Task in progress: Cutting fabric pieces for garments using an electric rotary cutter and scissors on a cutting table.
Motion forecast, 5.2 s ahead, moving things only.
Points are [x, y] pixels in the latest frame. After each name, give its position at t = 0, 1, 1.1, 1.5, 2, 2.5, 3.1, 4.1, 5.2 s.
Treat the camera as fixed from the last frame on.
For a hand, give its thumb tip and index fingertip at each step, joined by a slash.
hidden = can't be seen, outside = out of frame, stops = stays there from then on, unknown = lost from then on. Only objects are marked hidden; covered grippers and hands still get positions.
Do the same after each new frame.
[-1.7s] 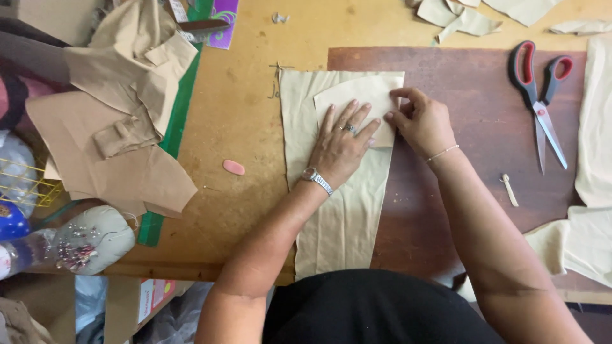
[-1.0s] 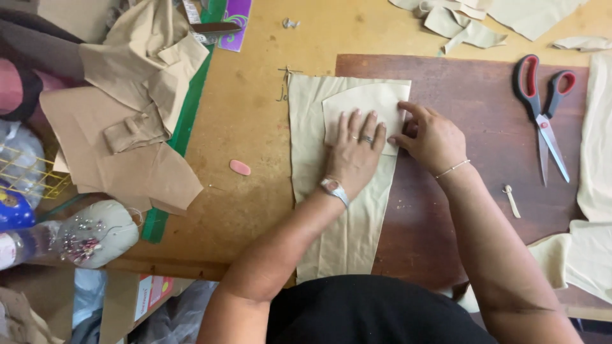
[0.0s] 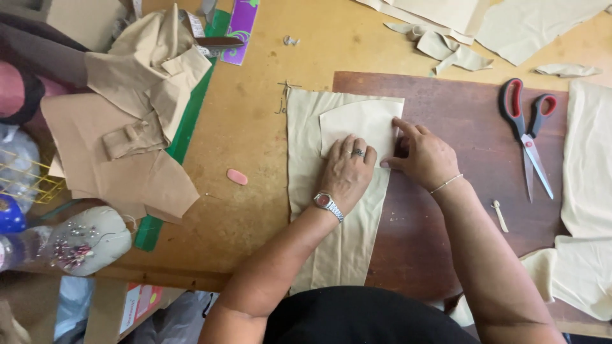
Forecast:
pink tailor's chalk: [237, 177] [237, 177] [237, 177] [237, 177] [246, 175] [255, 172] [303, 154] [306, 134] [328, 109]
left hand: [367, 158]/[369, 150] [371, 165]/[368, 140] [338, 170]/[325, 154] [386, 162]/[383, 133] [383, 163]/[382, 133] [391, 169]/[386, 151] [386, 161]/[377, 167] [385, 165]/[378, 132] [382, 159]/[382, 136]
right hand: [389, 165]/[394, 121] [361, 164]/[351, 135] [325, 171]/[316, 146] [267, 192]/[267, 169] [243, 196]/[240, 185] [263, 172]/[263, 171] [306, 148]/[312, 152] [312, 126]/[305, 129] [340, 106]/[334, 106]

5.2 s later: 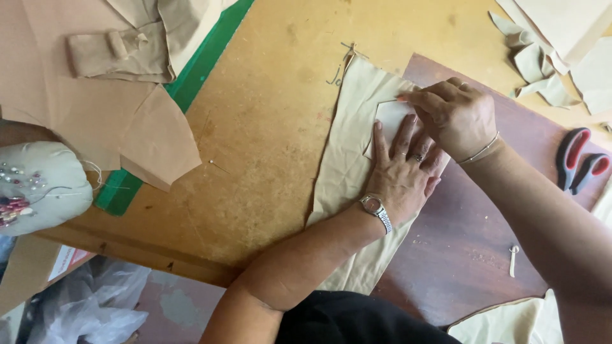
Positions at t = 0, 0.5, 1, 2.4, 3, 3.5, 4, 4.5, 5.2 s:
small beige paper pattern piece: [411, 136] [411, 136] [411, 136] [411, 136] [411, 136] [411, 136] [411, 136] [419, 139] [426, 155]
pink tailor's chalk: [402, 98] [425, 100] [478, 86] [453, 173] [429, 178] [419, 178] [408, 179] [467, 201] [453, 286]
left hand: [437, 176]/[443, 148] [441, 179]/[448, 142] [440, 179]/[449, 140] [439, 178]/[445, 139] [424, 133]/[424, 131] [434, 147]/[428, 140] [393, 144]/[418, 151] [403, 136]/[404, 141] [405, 189]/[427, 184]
right hand: [413, 98]/[406, 96] [429, 100]/[427, 100] [478, 91]/[477, 91] [460, 177]/[462, 175] [437, 181]/[437, 180] [383, 165]/[376, 163] [419, 183]/[414, 181] [471, 205]/[469, 201] [449, 292]/[453, 289]

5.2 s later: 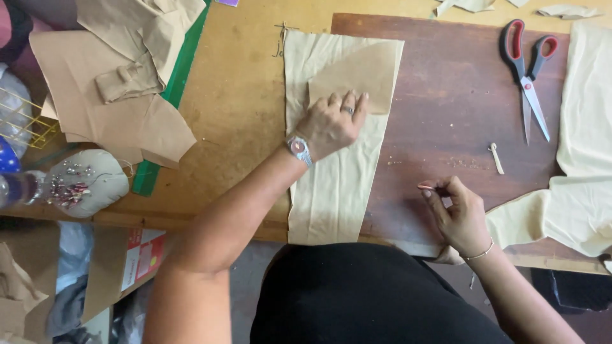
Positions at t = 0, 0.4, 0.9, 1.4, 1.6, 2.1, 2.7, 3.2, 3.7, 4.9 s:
small beige paper pattern piece: [356, 80] [353, 159] [342, 148] [342, 143] [343, 143] [341, 139] [341, 145] [345, 147] [352, 143] [352, 143]
pink tailor's chalk: [426, 187] [389, 177] [371, 153] [375, 146] [374, 147] [377, 143] [374, 149] [375, 147] [357, 110] [289, 134]
left hand: [350, 113]/[365, 103] [344, 187]/[356, 176] [337, 177]/[346, 170] [340, 174]/[349, 165] [340, 175]/[349, 165] [341, 175]/[348, 167] [344, 179]/[352, 171] [372, 173]/[361, 146] [371, 175]/[363, 134] [368, 172]/[353, 135]
right hand: [423, 193]/[427, 190] [389, 179]/[393, 177] [370, 155]/[376, 153] [372, 149]/[377, 146] [372, 149]/[378, 146] [374, 150]/[379, 147] [375, 150]/[377, 149] [380, 150]/[378, 144] [368, 110]/[364, 108] [294, 130]/[291, 132]

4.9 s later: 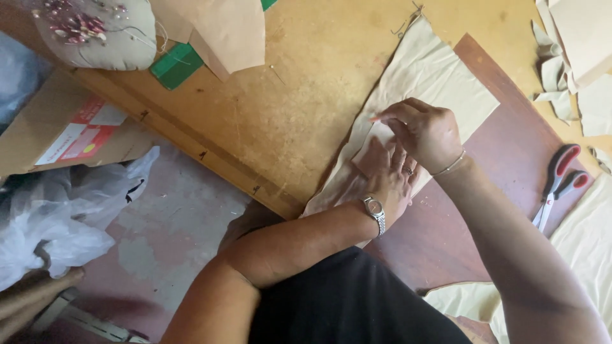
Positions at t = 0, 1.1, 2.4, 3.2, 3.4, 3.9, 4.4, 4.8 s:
pink tailor's chalk: [375, 119] [367, 139] [434, 189] [404, 183] [397, 181] [381, 178] [419, 215] [440, 249]
left hand: [416, 198]/[424, 157] [412, 198]/[421, 163] [415, 197]/[427, 160] [397, 156]/[408, 172] [394, 158]/[409, 172] [393, 161]/[410, 173] [390, 155]/[408, 171] [383, 186]/[400, 179]
right hand: [383, 119]/[380, 119] [373, 140]/[372, 133] [447, 178]/[444, 176] [398, 201]/[401, 197] [384, 186]/[382, 182] [384, 190]/[382, 181] [430, 225]/[422, 217] [434, 250]/[437, 247]

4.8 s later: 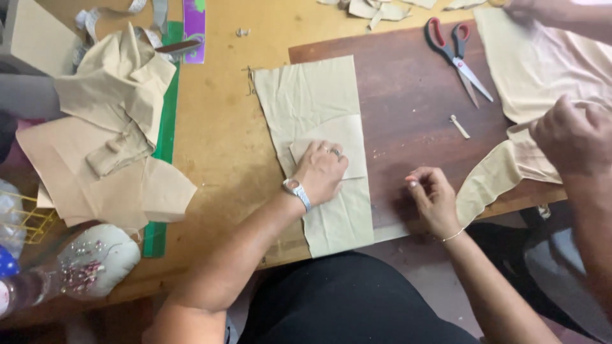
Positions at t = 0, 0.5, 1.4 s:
small beige paper pattern piece: [330, 150] [330, 151] [165, 171]
pink tailor's chalk: [410, 178] [410, 147] [400, 46]
left hand: [337, 179]/[342, 164] [345, 171]/[362, 155] [333, 267]/[313, 282]
right hand: [412, 181]/[411, 178] [406, 160]/[407, 152] [354, 83]/[338, 67]

